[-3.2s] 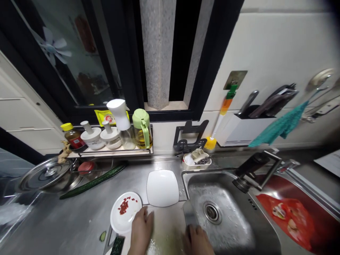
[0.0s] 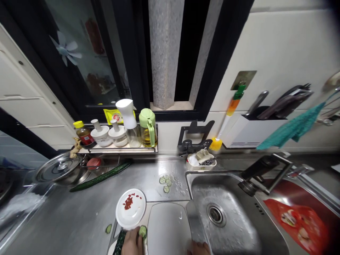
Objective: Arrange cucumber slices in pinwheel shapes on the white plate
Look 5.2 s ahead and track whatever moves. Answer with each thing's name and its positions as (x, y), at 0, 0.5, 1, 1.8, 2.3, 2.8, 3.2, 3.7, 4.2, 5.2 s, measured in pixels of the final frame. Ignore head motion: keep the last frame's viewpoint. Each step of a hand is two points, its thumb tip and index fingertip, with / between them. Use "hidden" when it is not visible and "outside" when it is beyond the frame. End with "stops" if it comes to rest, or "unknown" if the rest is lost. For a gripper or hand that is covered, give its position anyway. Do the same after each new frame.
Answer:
cucumber slice: hidden (143, 231) (155, 237) (166, 240) (168, 236) (169, 215) (168, 211) stops
left hand: (139, 232)/(139, 227) (139, 232)/(141, 230) (154, 235)/(151, 237) (168, 225)/(167, 242) (169, 227)/(161, 233) (165, 209)/(166, 215) (163, 207)/(165, 205) (164, 210)/(168, 207) (164, 210)/(168, 207) (136, 229)/(138, 223)

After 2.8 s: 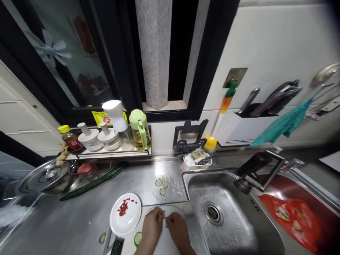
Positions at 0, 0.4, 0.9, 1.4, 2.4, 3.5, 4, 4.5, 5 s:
cucumber slice: hidden hidden hidden hidden (139, 237) (140, 238) (158, 242) (165, 244) (167, 235)
left hand: (161, 213)/(163, 218) (159, 210)/(161, 208) (161, 214)/(164, 210) (161, 213)/(164, 210) (131, 236)/(134, 229) (134, 239)/(136, 242) (157, 237)/(155, 239) unknown
right hand: (170, 218)/(167, 223) (170, 214)/(168, 217) (172, 222)/(165, 219) (172, 222)/(166, 218) (177, 241)/(169, 239) unknown

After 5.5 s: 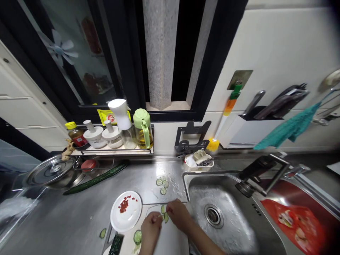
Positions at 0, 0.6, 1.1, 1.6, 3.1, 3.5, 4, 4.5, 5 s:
cucumber slice: (138, 236) (138, 236) (138, 236) (138, 236) (139, 236) (146, 241) (162, 247) (170, 248) (176, 239)
left hand: (160, 216)/(161, 216) (159, 215)/(160, 213) (159, 215)/(161, 213) (161, 216)/(162, 218) (135, 236)/(137, 235) (145, 239)/(144, 241) (159, 231)/(159, 245) (171, 243)/(170, 243) (170, 238)/(172, 241)

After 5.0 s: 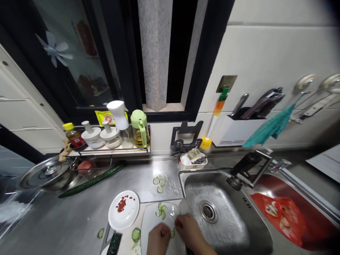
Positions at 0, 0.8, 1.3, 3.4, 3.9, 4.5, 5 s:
cucumber slice: (136, 234) (136, 234) (136, 234) (137, 233) (159, 245) (168, 251) (173, 243)
left hand: (168, 232)/(170, 235) (170, 233)/(175, 232) (170, 232)/(175, 232) (133, 233)/(133, 237) (158, 239)/(157, 240) (169, 235)/(166, 246) (171, 241)/(169, 238)

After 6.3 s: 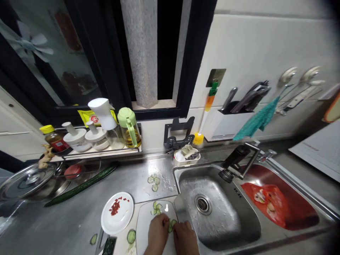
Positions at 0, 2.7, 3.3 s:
cucumber slice: (131, 236) (141, 243) (153, 245)
left hand: (166, 223)/(169, 225) (140, 239)/(136, 242) (149, 233)/(151, 244)
right hand: (178, 228)/(173, 230) (159, 245)/(153, 234) (159, 244)/(158, 246)

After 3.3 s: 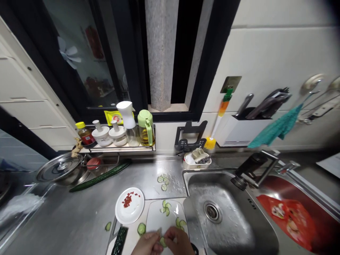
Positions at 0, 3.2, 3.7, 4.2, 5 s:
cucumber slice: (163, 241) (167, 250) stops
cucumber slice: (142, 229) (142, 229) (142, 228) (150, 231) (163, 241)
left hand: (160, 228)/(160, 240) (138, 233)/(138, 226) (139, 231)/(139, 230) (149, 230)/(147, 235) unknown

